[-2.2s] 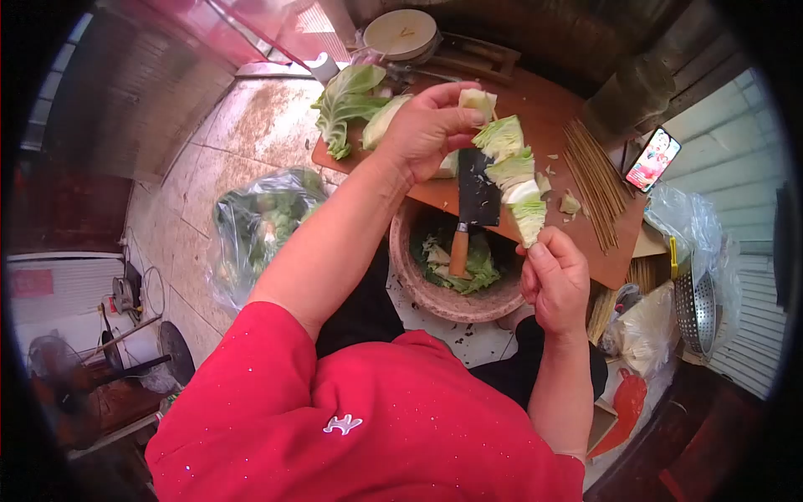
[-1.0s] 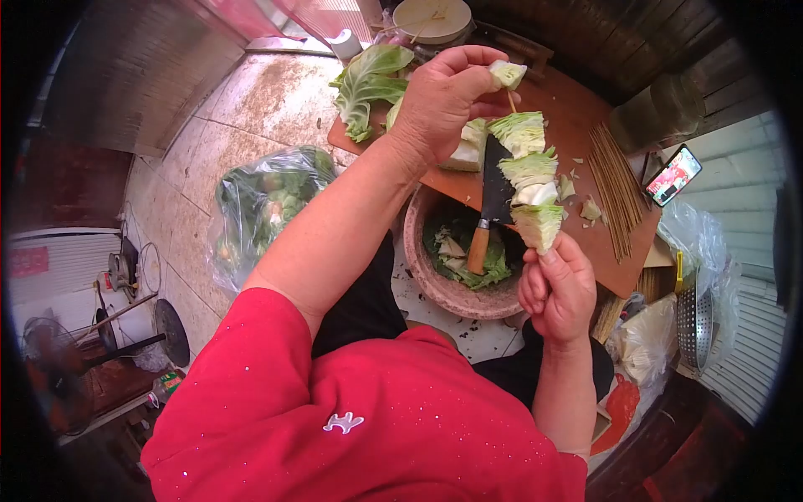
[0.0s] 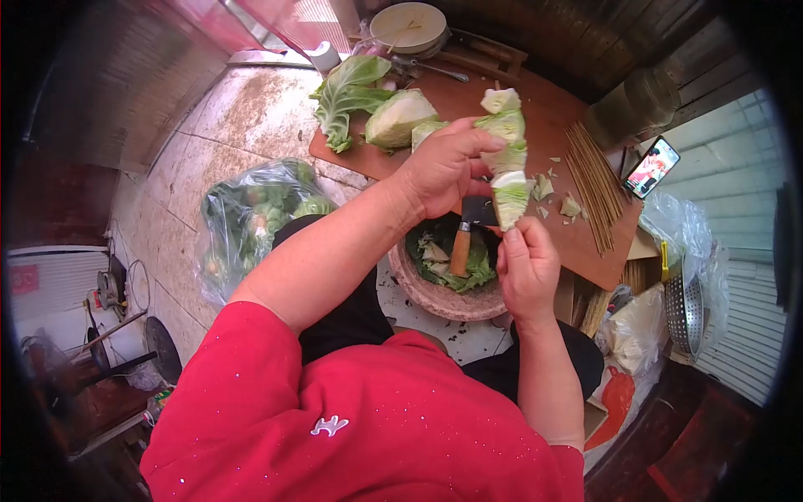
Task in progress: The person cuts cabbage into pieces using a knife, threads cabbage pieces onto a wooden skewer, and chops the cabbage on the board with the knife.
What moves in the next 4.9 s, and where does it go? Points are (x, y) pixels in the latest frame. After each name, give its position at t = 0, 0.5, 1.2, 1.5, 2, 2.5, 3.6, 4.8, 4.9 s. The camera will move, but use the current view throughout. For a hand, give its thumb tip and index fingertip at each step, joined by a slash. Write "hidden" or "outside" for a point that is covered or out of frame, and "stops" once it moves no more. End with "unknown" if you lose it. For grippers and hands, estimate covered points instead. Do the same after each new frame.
wooden skewer of cabbage pieces: (507, 166) (478, 145) (436, 128) (451, 136) (483, 149) (423, 114) (468, 142) (460, 134) (461, 139)
small pale cabbage chunk: (501, 100) (460, 81) (420, 78) (436, 92) (410, 83) (383, 74) (449, 94) (426, 84) (443, 82)
cleaver with wooden handle: (476, 212) (476, 212) (486, 189) (506, 156) (471, 159) (483, 192) (524, 162) (514, 176) (517, 169)
left hand: (497, 139)/(504, 129) (471, 128)/(469, 102) (434, 120)/(428, 86) (456, 133)/(448, 99) (461, 106)/(468, 109) (409, 119)/(419, 77) (475, 146)/(474, 113) (456, 135)/(456, 100) (452, 131)/(454, 95)
right hand: (510, 229)/(501, 239) (478, 245)/(497, 235) (474, 246)/(483, 238) (481, 246)/(484, 239) (484, 250)/(494, 243) (487, 257)/(492, 258) (502, 230)/(513, 225) (504, 242)/(513, 247) (501, 239)/(509, 245)

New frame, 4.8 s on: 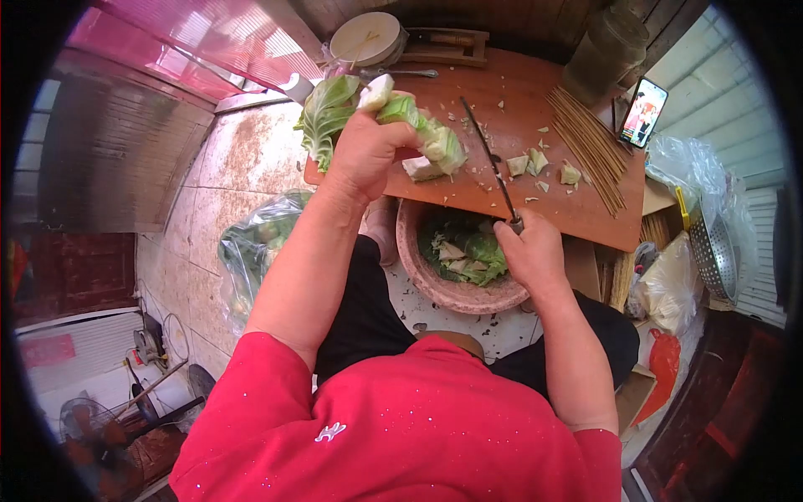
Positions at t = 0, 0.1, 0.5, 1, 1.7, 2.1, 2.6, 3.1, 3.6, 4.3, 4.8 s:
wooden skewer of cabbage pieces: (423, 129) (426, 134) (430, 131) (460, 137) (416, 126) (428, 130) (424, 123) (482, 157) (548, 175) (626, 228) (612, 208)
small pale cabbage chunk: (376, 92) (393, 84) (400, 97) (431, 104) (375, 95) (392, 91) (392, 86) (474, 112) (559, 158) (604, 170) (628, 178)
cleaver with wooden handle: (489, 157) (490, 149) (467, 151) (446, 160) (478, 172) (496, 139) (494, 145) (512, 130) (596, 121) (713, 181) (696, 168)
left hand: (418, 131)/(411, 98) (413, 129)/(409, 94) (428, 134)/(417, 98) (443, 123)/(438, 116) (412, 133)/(399, 96) (417, 140)/(416, 92) (418, 127)/(413, 85) (483, 146)/(477, 119) (557, 187)/(552, 165) (644, 206)/(636, 187) (626, 197)/(618, 189)
right hand: (500, 226)/(513, 229) (496, 224)/(508, 227) (482, 227)/(495, 226) (485, 233)/(501, 224) (497, 237)/(507, 237) (501, 216)/(511, 222) (502, 224)/(513, 227) (513, 222)/(524, 224) (576, 225)/(583, 226) (672, 234)/(671, 240) (664, 236)/(664, 240)

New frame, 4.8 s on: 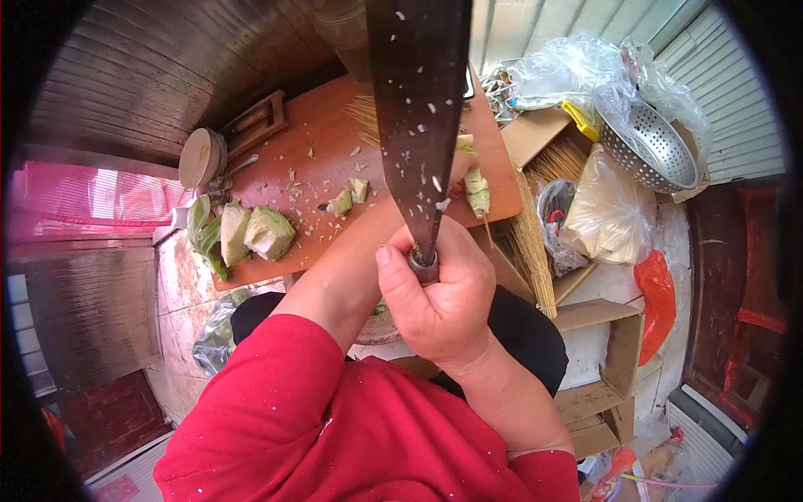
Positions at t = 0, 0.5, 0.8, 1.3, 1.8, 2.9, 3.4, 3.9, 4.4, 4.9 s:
cleaver with wooden handle: (419, 113) (335, 156) (264, 213) (233, 272) (237, 259) (239, 262) (220, 254) (282, 209) (387, 178) (379, 179)
squarish cabbage block: (269, 233) (269, 233) (269, 233) (269, 233) (269, 233) (260, 237) (270, 240) (288, 246) stops
left hand: (474, 162)/(464, 157) (478, 164)/(458, 155) (297, 193)/(296, 183) (219, 230)/(220, 221) (233, 239)/(232, 229) (257, 245)/(243, 224) (270, 249)/(254, 229) (283, 250)/(272, 221) stops
right hand: (386, 252)/(399, 251) (365, 263)/(379, 259) (361, 262)/(373, 256) (312, 308)/(321, 295) (310, 292)/(321, 282) (304, 294)/(315, 285) (298, 287)/(308, 272) (350, 253)/(365, 231) (419, 224)/(435, 213) (417, 219)/(436, 196)

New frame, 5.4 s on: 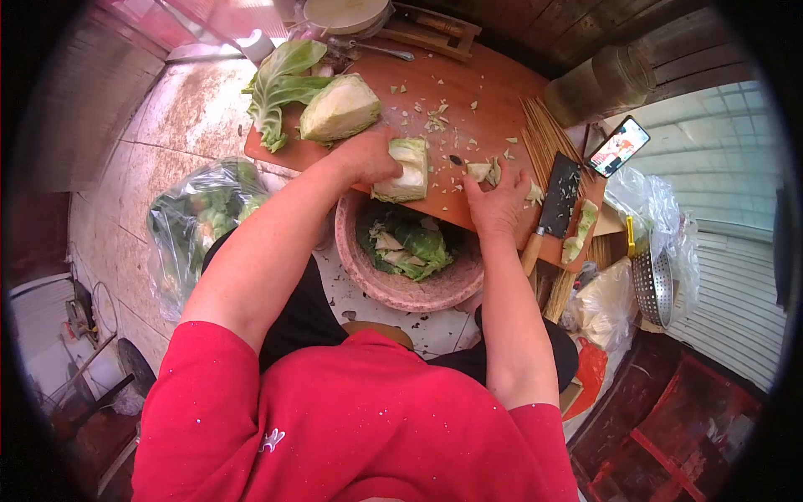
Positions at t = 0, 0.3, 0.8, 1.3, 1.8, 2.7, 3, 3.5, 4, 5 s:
squarish cabbage block: (401, 171) (401, 169) (402, 169) (403, 169) (402, 169) (402, 170) (402, 169) (418, 177) stops
handful of cabbage scraps: (484, 172) (482, 169) (513, 151) (509, 153) (511, 158) stops
left hand: (396, 173)/(396, 137) (396, 174)/(395, 139) (397, 172)/(395, 138) (397, 175)/(396, 138) (398, 174)/(395, 138) (398, 171)/(395, 142) (396, 169)/(396, 139) (409, 190)/(411, 153) (404, 191)/(417, 151) (408, 182)/(415, 149)
right hand: (469, 180)/(505, 161) (471, 171)/(492, 156) (505, 151)/(521, 140) (499, 153)/(522, 137) (503, 166)/(521, 143) (511, 169)/(518, 146) (515, 171)/(524, 144) (416, 210)/(433, 179) (419, 200)/(439, 178) (423, 199)/(440, 180)

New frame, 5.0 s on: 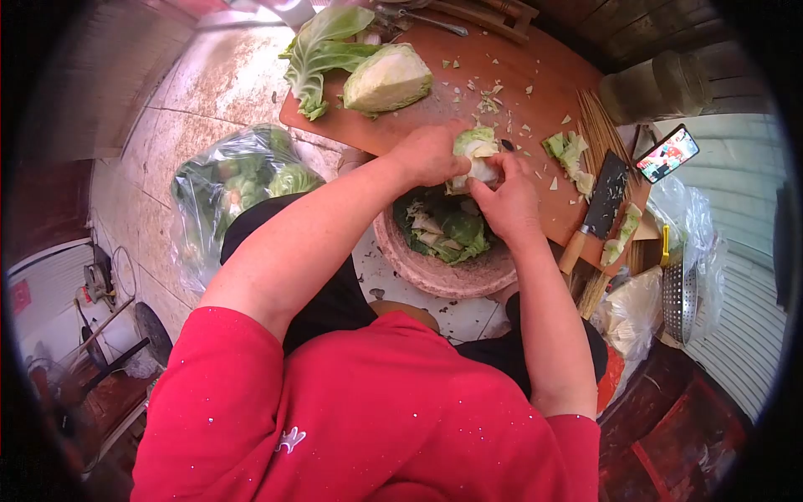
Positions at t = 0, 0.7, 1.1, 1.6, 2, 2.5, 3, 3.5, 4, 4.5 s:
cleaver with wooden handle: (605, 198) (605, 198) (605, 198) (605, 198) (609, 209) (635, 194) (555, 228) (581, 232) (562, 200) (581, 217)
squarish cabbage block: (473, 158) (472, 156) (459, 132) (439, 122) stops
pale inner cabbage piece: (483, 163) (494, 164) (532, 154) (506, 176) (510, 175) (508, 174) (509, 174) (506, 174) (501, 174) (497, 174)
left hand: (459, 164)/(468, 129) (470, 166)/(464, 130) (448, 134)/(445, 102) (477, 153)/(474, 134) (495, 177)/(490, 155) (493, 167)/(495, 155) (499, 163)/(492, 146) (501, 159)/(493, 142) (496, 156)/(489, 140) (483, 166)/(482, 148)
right hand: (474, 183)/(492, 165) (477, 184)/(503, 167) (534, 166)/(538, 159) (514, 198)/(531, 177) (568, 240)/(597, 224) (588, 236)/(612, 220) (515, 270)/(527, 238) (519, 265)/(527, 237) (508, 236)/(518, 221) (514, 241)/(526, 221)

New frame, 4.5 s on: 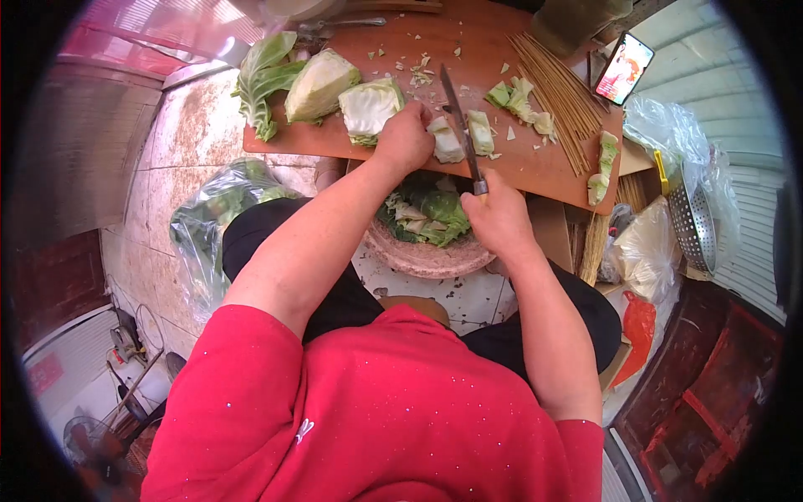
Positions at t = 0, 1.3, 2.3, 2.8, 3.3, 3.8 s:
cleaver with wooden handle: (459, 123) (469, 122) (453, 133) (473, 130) (476, 133) (469, 134)
left hand: (428, 135)/(423, 120) (430, 149)/(421, 132) (433, 142)/(422, 134) (436, 135)/(430, 123) (444, 151)/(431, 148) (436, 143)/(419, 130)
right hand: (471, 197)/(482, 175) (469, 203)/(481, 178) (461, 206)/(472, 184) (458, 196)/(466, 182) (459, 199)/(467, 185) (454, 203)/(465, 185)

